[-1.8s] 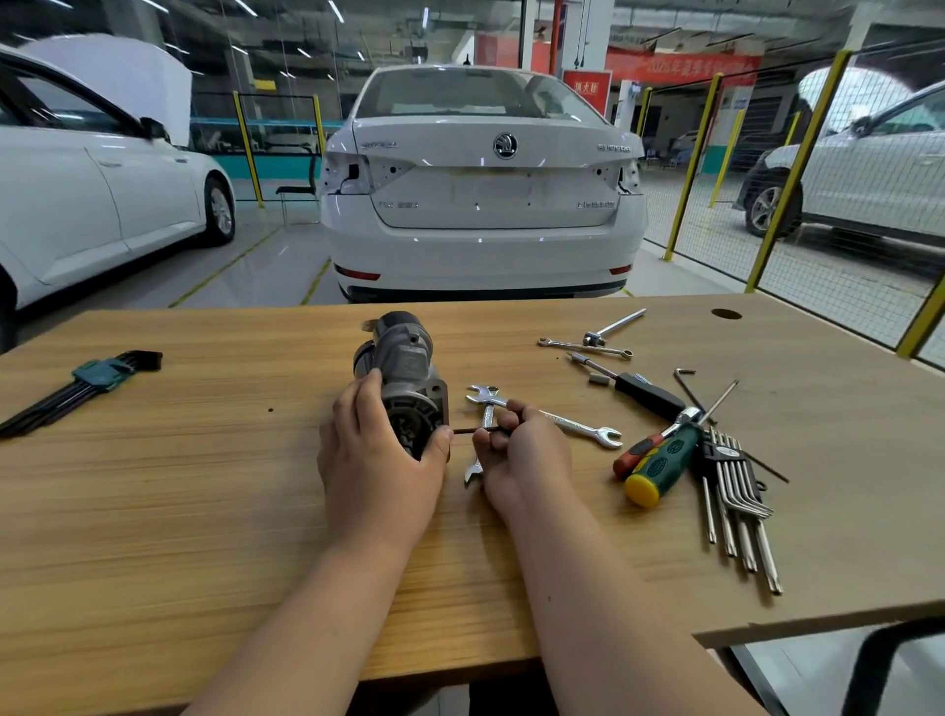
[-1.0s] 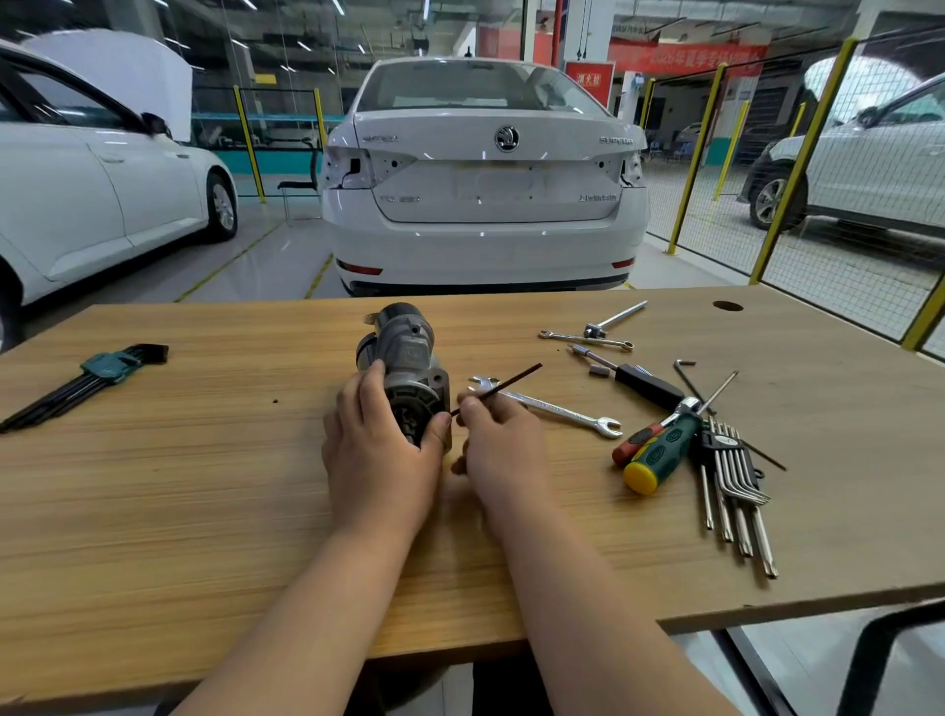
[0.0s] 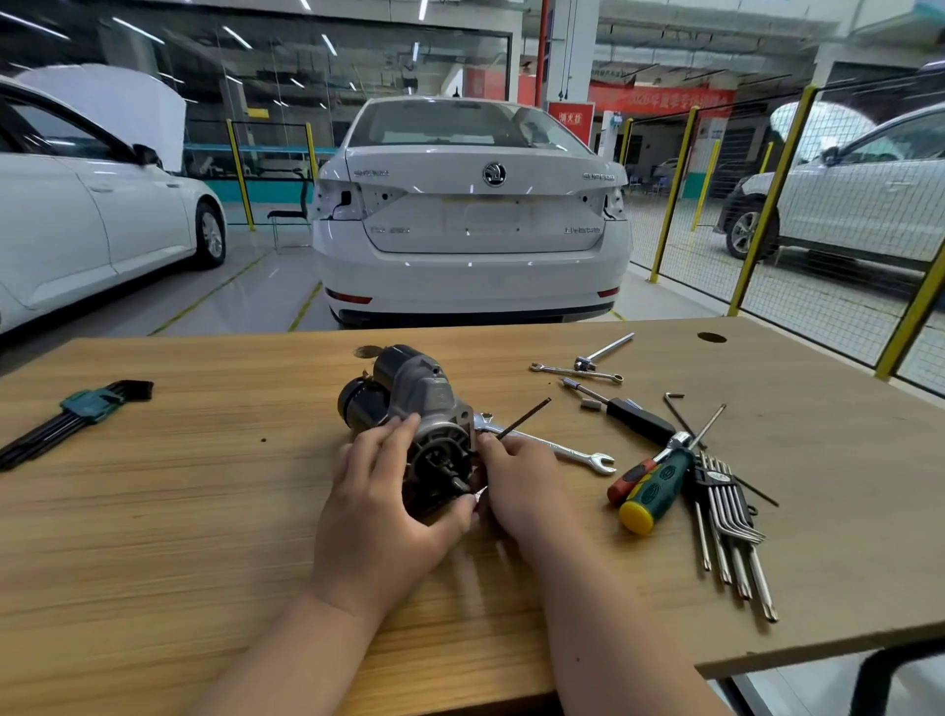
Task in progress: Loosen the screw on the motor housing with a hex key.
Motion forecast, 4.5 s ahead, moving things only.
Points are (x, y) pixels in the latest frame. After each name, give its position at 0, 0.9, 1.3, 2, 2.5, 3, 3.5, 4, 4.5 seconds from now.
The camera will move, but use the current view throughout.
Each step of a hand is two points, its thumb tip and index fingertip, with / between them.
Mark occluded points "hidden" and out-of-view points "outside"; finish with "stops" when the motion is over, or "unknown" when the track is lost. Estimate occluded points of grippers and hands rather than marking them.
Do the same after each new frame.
grey and black starter motor: (413, 416) (427, 435) (414, 433) (401, 439) (403, 447) (403, 453) (407, 455) (398, 471) (395, 470)
long black hex key: (515, 424) (523, 401) (499, 383) (484, 377) (459, 415) (542, 376) (496, 404) (485, 403) (471, 375)
left hand: (466, 495)/(413, 426) (468, 364)/(467, 372) (456, 359)/(462, 362) (442, 368)/(455, 366) (410, 382)/(414, 358) (431, 363)/(416, 368) (453, 362)/(424, 382) (442, 364)/(413, 389) (443, 363)/(413, 393)
right hand: (481, 432)/(468, 467) (483, 431)/(483, 454) (477, 420)/(484, 447) (469, 419)/(480, 449) (465, 421)/(474, 427) (511, 408)/(516, 434) (475, 434)/(479, 446) (465, 435)/(467, 450) (457, 427)/(469, 451)

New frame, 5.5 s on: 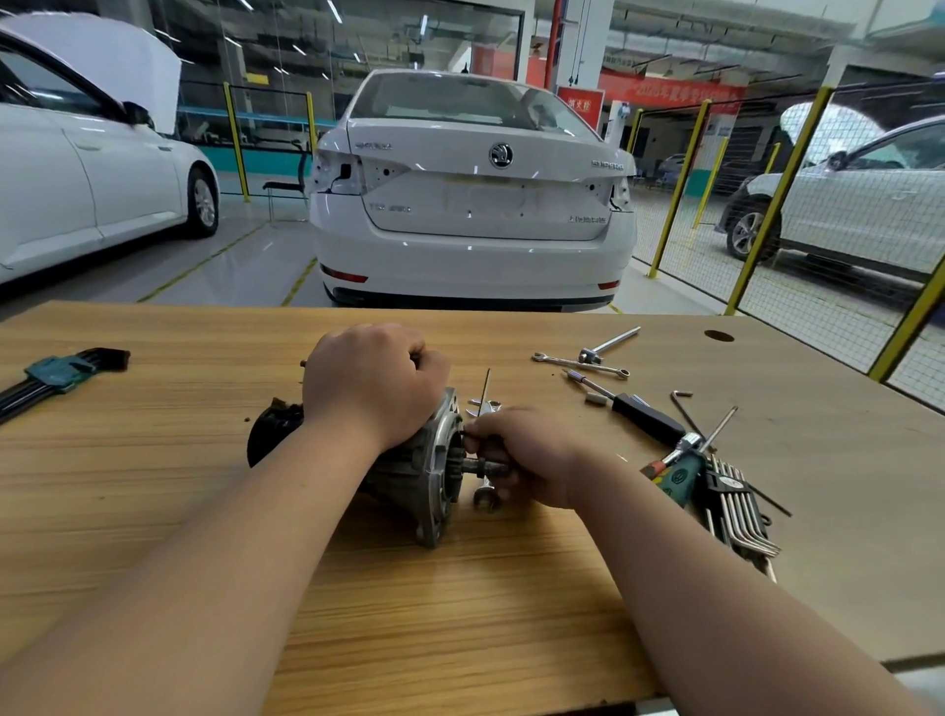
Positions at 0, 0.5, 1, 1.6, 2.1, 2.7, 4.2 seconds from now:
grey and black starter motor: (390, 464) (393, 462) (391, 463) (393, 463) (392, 462) (394, 461) (379, 423)
long black hex key: (483, 399) (484, 391) (451, 397) (488, 388) (477, 365) (500, 357) (498, 406)
left hand: (425, 350)/(407, 382) (422, 350)/(405, 385) (421, 352)/(405, 384) (419, 352)/(401, 387) (419, 351)/(402, 384) (418, 352)/(405, 385) (355, 331)/(373, 341)
right hand: (462, 428)/(466, 450) (459, 423)/(459, 444) (460, 424)/(466, 428) (460, 425)/(461, 443) (456, 421)/(471, 443) (482, 406)/(492, 429) (445, 442)/(444, 467)

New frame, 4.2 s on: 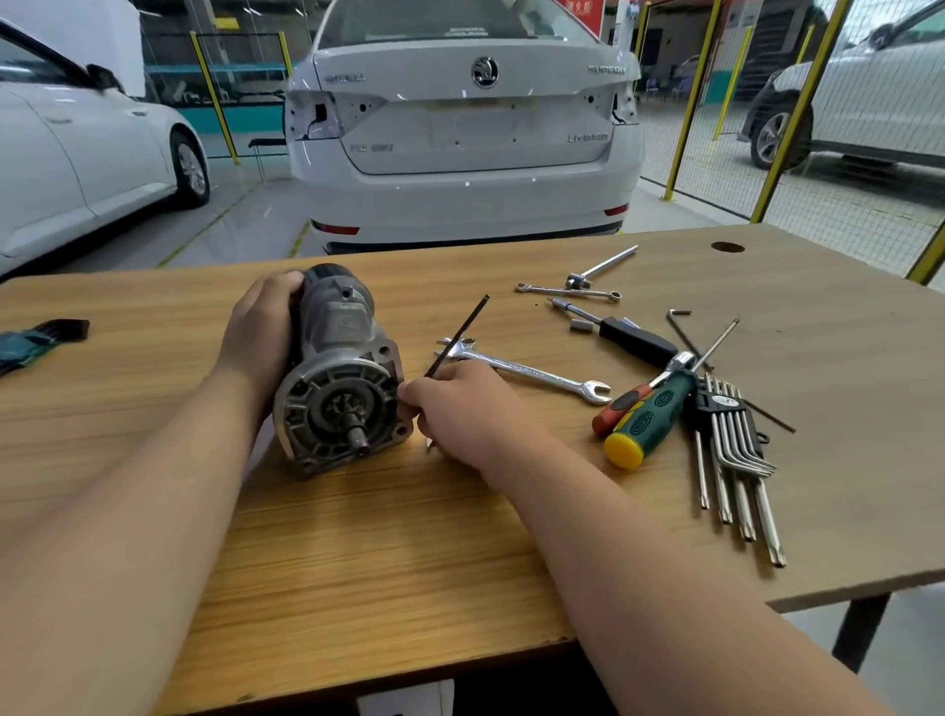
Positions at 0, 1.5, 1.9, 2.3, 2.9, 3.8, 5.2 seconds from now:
grey and black starter motor: (337, 369) (322, 388) stops
long black hex key: (456, 338) (452, 333) (457, 345) (453, 340) (411, 308) (443, 351) (453, 342)
left hand: (296, 270)/(318, 280) (281, 358)/(242, 304) stops
right hand: (400, 382)/(400, 409) (409, 381)/(405, 414) (406, 385)/(403, 409) (402, 377)/(396, 403) (401, 372)/(418, 378) (416, 369)/(420, 392) (409, 367)/(407, 401)

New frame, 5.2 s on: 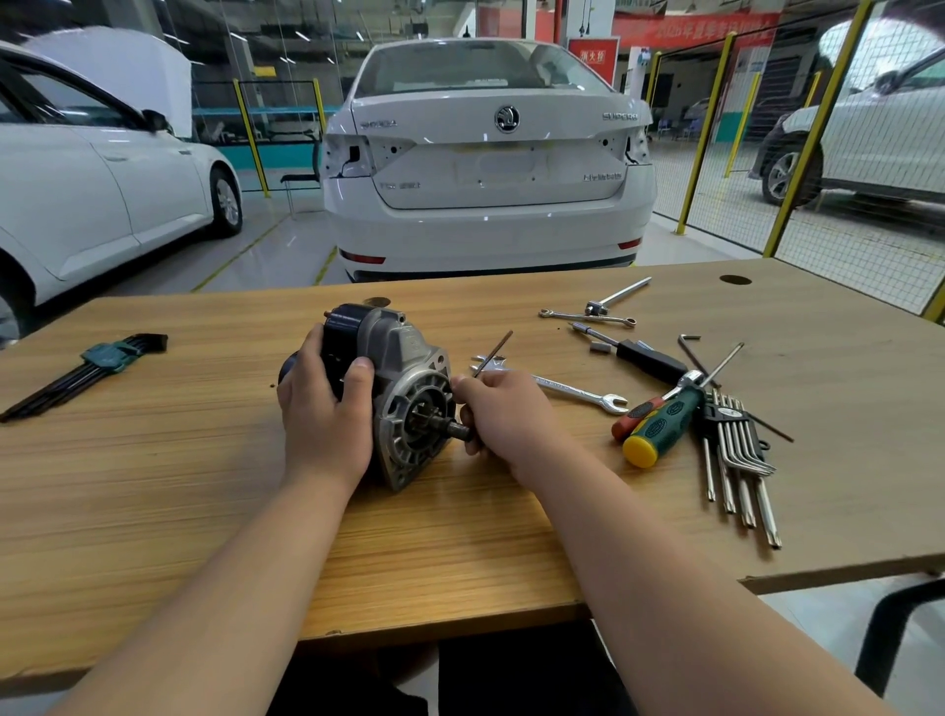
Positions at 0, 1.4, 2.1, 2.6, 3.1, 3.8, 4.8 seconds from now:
long black hex key: (492, 356) (461, 327) (423, 387) (481, 335) (500, 365) (488, 358) (417, 381)
right hand: (454, 376)/(451, 405) (454, 381)/(456, 394) (452, 395)/(456, 395) (454, 379)/(460, 397) (450, 386)/(453, 405) (445, 384)/(465, 409) (453, 395)/(449, 388)

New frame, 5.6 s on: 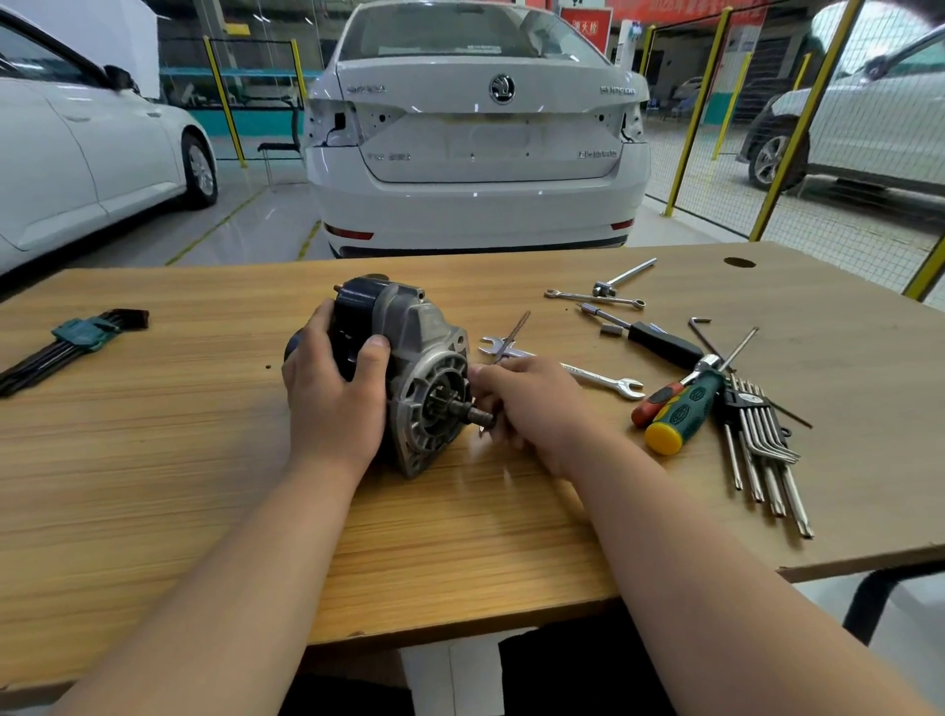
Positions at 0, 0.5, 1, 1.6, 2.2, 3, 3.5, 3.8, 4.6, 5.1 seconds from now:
long black hex key: (509, 338) (507, 340) (506, 325) (528, 341) (504, 318) (489, 532) (438, 527) (475, 478) (569, 357) (550, 358)
small dark screw: hidden hidden hidden hidden hidden (471, 371) (534, 376) (534, 376) hidden hidden
right hand: (467, 370)/(471, 396) (467, 368)/(464, 389) (469, 362)/(466, 392) (457, 373)/(467, 410) (463, 359)/(473, 401) (472, 365)/(466, 356) (433, 516)/(439, 502) (473, 467)/(470, 466) (535, 351)/(521, 351) (509, 370)/(502, 357)

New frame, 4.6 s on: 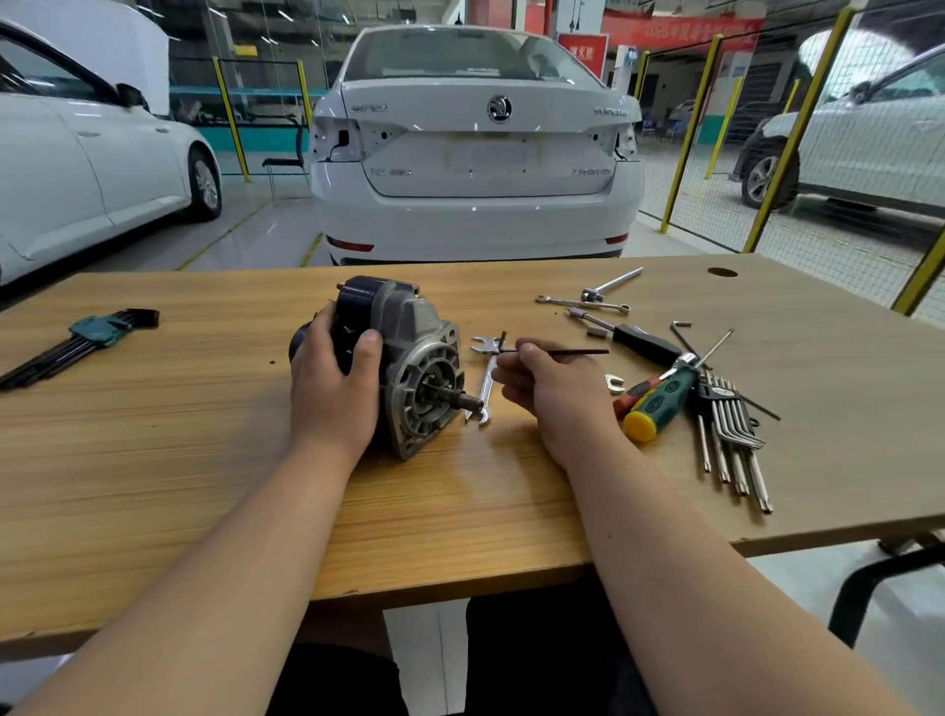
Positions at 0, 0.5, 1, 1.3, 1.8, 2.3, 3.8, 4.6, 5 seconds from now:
grey and black starter motor: (393, 360) (402, 357) (411, 341) (411, 341) (413, 342) (435, 351) (408, 364) (403, 369) (407, 372)
long black hex key: (552, 351) (535, 351) (529, 346) (522, 345) (518, 351) (524, 342) (452, 306) (435, 362) (433, 329)
left hand: (368, 329)/(334, 297) (364, 325)/(340, 299) (419, 361)/(381, 315) (424, 361)/(381, 315) (426, 363)/(380, 311) (472, 369)/(438, 245) (436, 291)/(426, 283) (416, 280)/(434, 285) (418, 282)/(438, 287)
right hand: (521, 346)/(508, 345) (497, 363)/(490, 351) (483, 364)/(488, 352) (474, 364)/(479, 354) (475, 368)/(478, 359) (472, 363)/(477, 357) (467, 353)/(447, 343) (463, 367)/(458, 363) (463, 356)/(467, 354)

